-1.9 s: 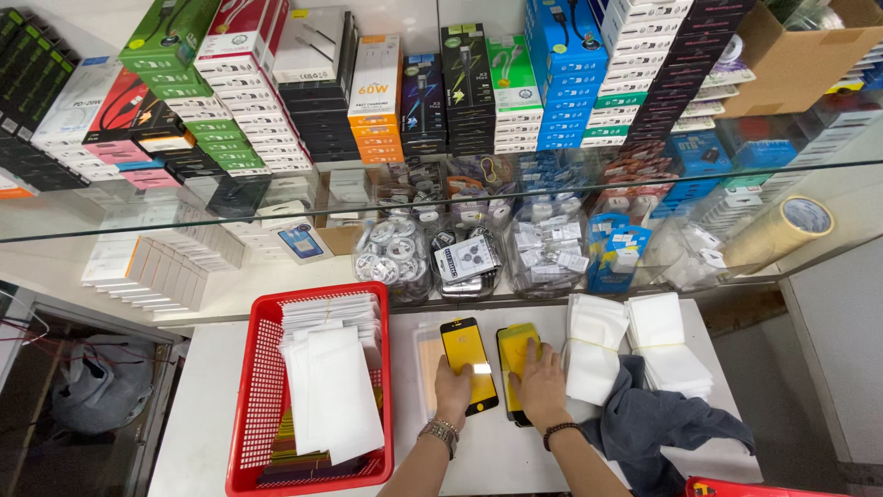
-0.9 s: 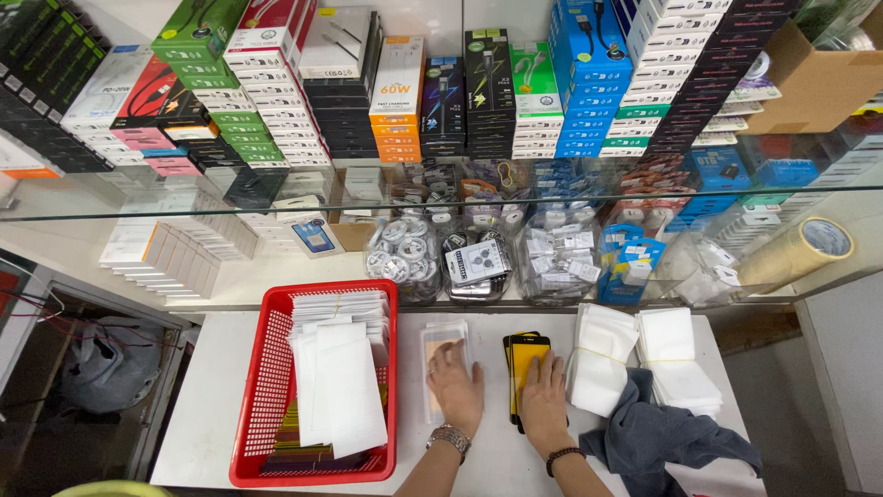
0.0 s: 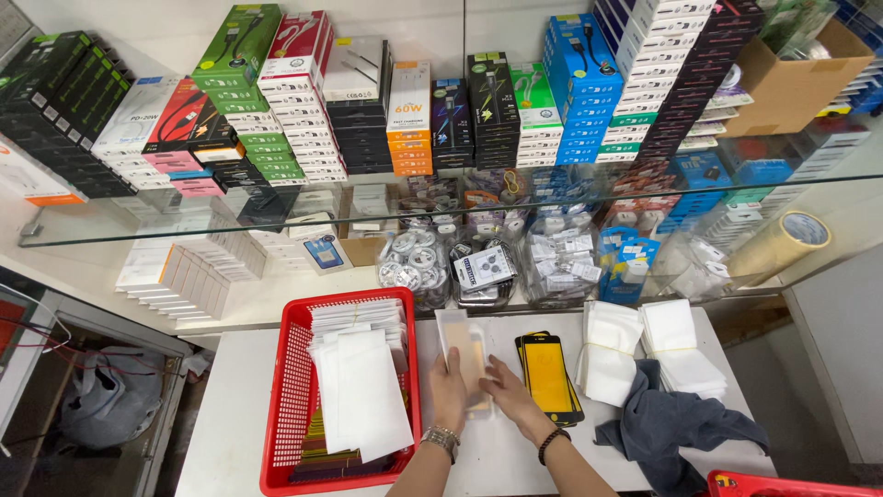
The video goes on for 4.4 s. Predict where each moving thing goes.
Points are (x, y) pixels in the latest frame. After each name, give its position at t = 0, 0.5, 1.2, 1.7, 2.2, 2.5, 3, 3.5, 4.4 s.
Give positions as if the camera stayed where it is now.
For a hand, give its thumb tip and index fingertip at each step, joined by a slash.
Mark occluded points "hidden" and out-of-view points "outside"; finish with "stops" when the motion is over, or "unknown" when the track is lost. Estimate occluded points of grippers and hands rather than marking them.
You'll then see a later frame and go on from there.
yellow screen protector with black border: (459, 359) (485, 360) (549, 334) (547, 361) (550, 365) (550, 365) (550, 365) hidden hidden
translucent white sleeve: (458, 356) (485, 356) (443, 364) (363, 390) (364, 389) (364, 389) (364, 389) hidden hidden
yellow screen protector with black border: hidden (445, 392) (445, 392) (445, 392) (468, 360) (491, 367) (551, 283) (554, 386) (555, 385)
translucent white sleeve: hidden (445, 392) (445, 392) (445, 392) (468, 359) (491, 364) (484, 378) (356, 382) (352, 384)
yellow screen protector with black border: hidden hidden hidden hidden hidden hidden hidden (457, 379) (467, 359)
translucent white sleeve: hidden hidden hidden hidden hidden hidden hidden (457, 379) (465, 357)
left hand: (456, 347)/(463, 353) (489, 348)/(484, 346) (443, 350)/(440, 346) (384, 369)/(347, 335) (459, 345)/(420, 315) (498, 345)/(499, 347) (491, 358)/(486, 360) (367, 351)/(334, 322) (473, 353)/(463, 342)
right hand: (479, 379)/(488, 356) (515, 319)/(510, 315) (560, 294)/(557, 282) (509, 341)/(513, 323) (483, 356)/(490, 363) (531, 316)/(527, 310) (586, 262)/(582, 258) (539, 351)/(531, 329) (481, 382)/(482, 375)

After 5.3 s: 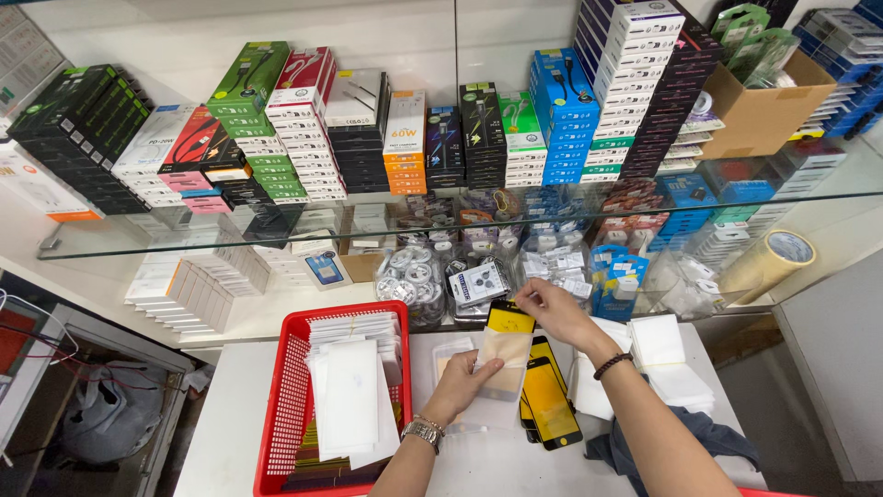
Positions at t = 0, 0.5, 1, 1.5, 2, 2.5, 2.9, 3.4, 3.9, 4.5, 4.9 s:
yellow screen protector with black border: (506, 345) (557, 305) (539, 385) (546, 396) (546, 396) (546, 396) (546, 396) (546, 396) hidden hidden hidden
translucent white sleeve: (502, 363) (476, 387) (352, 402) (354, 403) (354, 403) (354, 403) (354, 403) (354, 403) hidden hidden hidden
yellow screen protector with black border: hidden hidden (460, 388) (462, 379) (489, 377) (494, 380) (507, 335) (529, 293) (538, 381) stops
translucent white sleeve: hidden hidden (460, 388) (462, 378) (489, 378) (494, 379) (499, 345) (468, 376) (353, 404) stops
yellow screen protector with black border: hidden hidden hidden hidden hidden hidden hidden hidden (458, 386) (463, 388) (478, 391)
translucent white sleeve: hidden hidden hidden hidden hidden hidden hidden hidden (458, 386) (463, 389) (478, 391)
left hand: (500, 363)/(500, 367) (480, 359)/(469, 354) (362, 383)/(304, 360) (472, 394)/(437, 386) (466, 368)/(430, 352) (498, 369)/(496, 376) (485, 364)/(481, 369) (464, 381)/(463, 388) (355, 401)/(319, 383) (461, 389)/(428, 373) (476, 387)/(472, 373)
right hand: (519, 300)/(521, 300) (575, 288)/(577, 275) (527, 377)/(525, 340) (468, 398)/(488, 376) (497, 392)/(497, 381) (519, 342)/(517, 340) (569, 275)/(566, 272) (557, 275)/(552, 268) (526, 365)/(522, 327) (473, 396)/(481, 388) (484, 362)/(484, 359)

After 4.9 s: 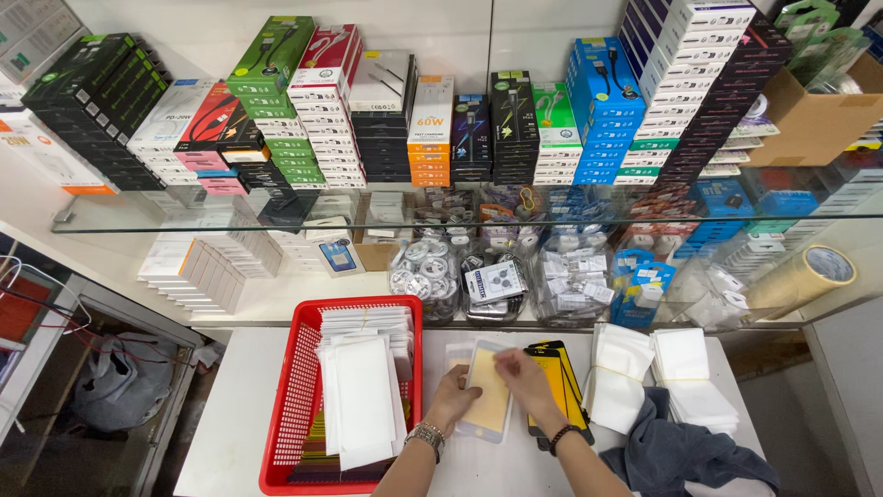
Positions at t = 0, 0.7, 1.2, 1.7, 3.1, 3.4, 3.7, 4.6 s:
yellow screen protector with black border: (487, 391) (518, 358) (556, 359) (552, 391) (556, 394) hidden hidden hidden
translucent white sleeve: (487, 391) (508, 368) (433, 362) (362, 401) (362, 401) hidden hidden hidden
yellow screen protector with black border: hidden hidden (470, 390) (470, 390) (527, 317) (554, 367) (553, 391) hidden
translucent white sleeve: (458, 364) (458, 364) (458, 364) (458, 364) (497, 366) (364, 387) stops
left hand: (485, 387)/(482, 372) (494, 376)/(493, 376) (426, 355)/(424, 345) (450, 382)/(444, 352) (487, 365)/(479, 367) (368, 385)/(340, 375) (409, 369)/(392, 343) (530, 387)/(508, 376)
right hand: (494, 362)/(494, 358) (548, 317)/(546, 320) (570, 316)/(562, 304) (537, 355)/(538, 336) (564, 286)/(558, 287) (553, 324)/(550, 316) (539, 362)/(537, 340) (531, 389)/(565, 362)

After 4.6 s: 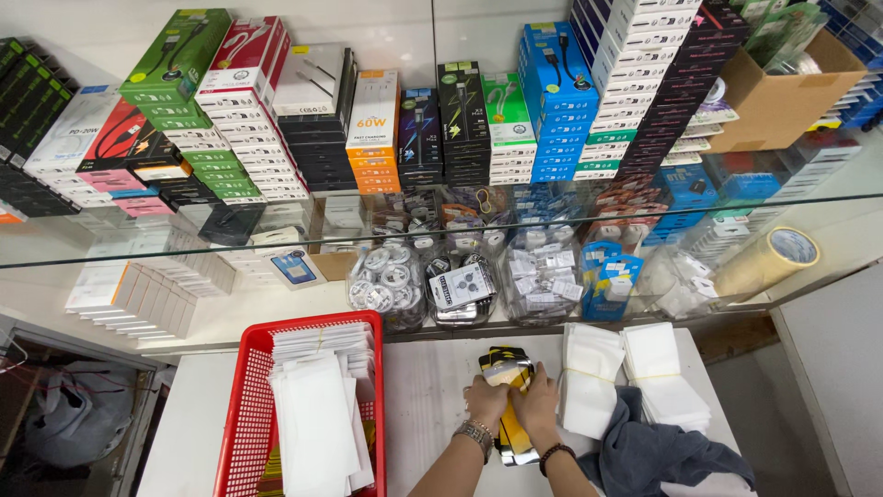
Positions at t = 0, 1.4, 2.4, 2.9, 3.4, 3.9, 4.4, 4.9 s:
stack of yellow screen protectors: (512, 403) (489, 373) (459, 351) (454, 316) (430, 302) (412, 322) (430, 355) (412, 349)
thin rubber band: hidden hidden hidden hidden (467, 208) (443, 290) (475, 313) (439, 348)
left hand: (508, 383)/(486, 374) (480, 356)/(472, 341) (444, 318)/(449, 329) (447, 308)/(458, 296) (416, 285)/(444, 292) (387, 307)/(429, 293) (411, 346)/(453, 332) (415, 334)/(423, 336)
right hand: (510, 385)/(542, 355) (525, 357)/(507, 342) (483, 382)/(490, 331) (446, 356)/(457, 329) (480, 216)/(490, 201) (448, 286)/(454, 289) (481, 267)/(462, 280) (451, 339)/(442, 353)

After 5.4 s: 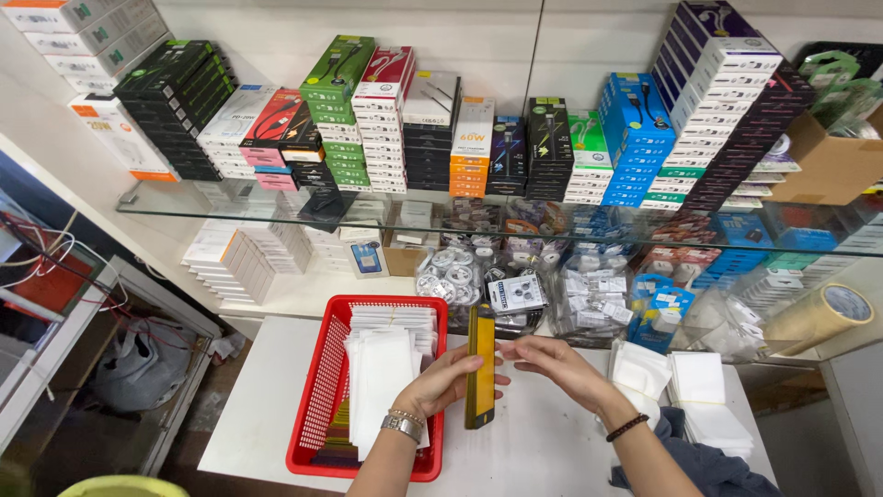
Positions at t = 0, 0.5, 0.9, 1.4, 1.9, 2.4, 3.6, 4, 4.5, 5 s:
stack of yellow screen protectors: (481, 366) (460, 357) (476, 355) (406, 377) (400, 397) (381, 401) stops
pile of empty white sleeves: (382, 388) (391, 390) (412, 389) (304, 318) (295, 329) (318, 323) (332, 366) (333, 356) (324, 383) (324, 383)
bundle of sleeved gray screen protectors: hidden hidden hidden (361, 345) (361, 345) (361, 345) (361, 345) (347, 342) (367, 350) (370, 326)
left hand: (480, 357)/(497, 349) (416, 343)/(407, 339) (423, 373)/(411, 368) (308, 313)/(306, 307) (302, 326)/(302, 323) (326, 319)/(325, 317) (367, 361)/(349, 318) (367, 378)/(335, 326) (395, 393)/(399, 367) (352, 331)/(362, 326)
right hand: (518, 351)/(506, 349) (475, 363)/(475, 342) (500, 353)/(498, 342) (437, 382)/(438, 350) (416, 400)/(410, 379) (391, 432)/(409, 394) (425, 372)/(416, 349) (424, 386)/(414, 345) (438, 395)/(426, 362) (428, 361)/(438, 339)

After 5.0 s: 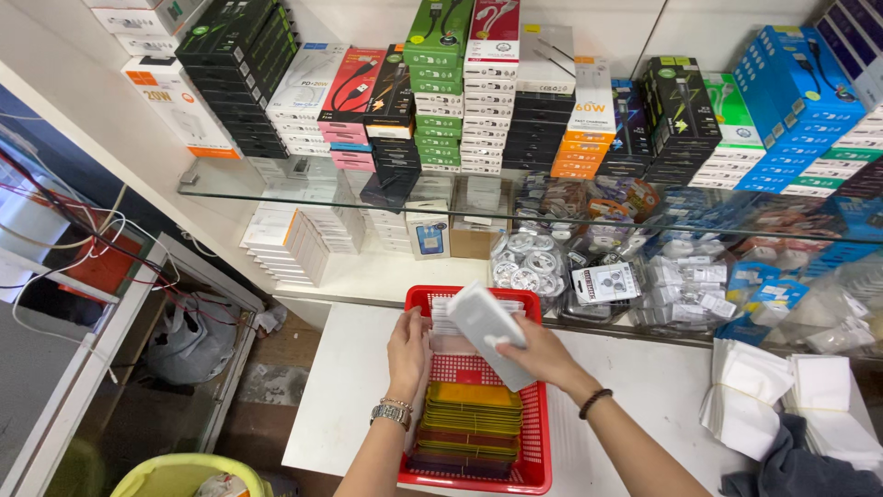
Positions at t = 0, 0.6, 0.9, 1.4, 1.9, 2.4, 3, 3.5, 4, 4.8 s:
bundle of sleeved gray screen protectors: (493, 335) (585, 360) (641, 375) (629, 362) (608, 367) (623, 359) (612, 374) (592, 393) (621, 415) (621, 415)
black screen protector: hidden hidden hidden hidden hidden hidden (521, 357) (533, 353) (572, 334) (622, 309)
translucent white sleeve: hidden hidden hidden hidden hidden hidden (522, 356) (532, 352) (572, 334) (575, 371)
left hand: (416, 314)/(423, 307) (551, 345)/(562, 341) (584, 349)/(581, 346) (563, 352)/(567, 349) (560, 365)/(548, 357) (562, 353)/(561, 349) (529, 344)/(528, 342) (530, 334)/(532, 333) (567, 356)/(568, 338) (574, 355)/(561, 358)
right hand: (498, 347)/(505, 323) (577, 356)/(586, 329) (597, 382)/(593, 359) (595, 377)/(606, 352) (579, 385)/(580, 371) (617, 374)/(614, 369) (592, 387)/(582, 375) (570, 382)/(585, 363) (595, 351)/(590, 338) (666, 290)/(659, 278)

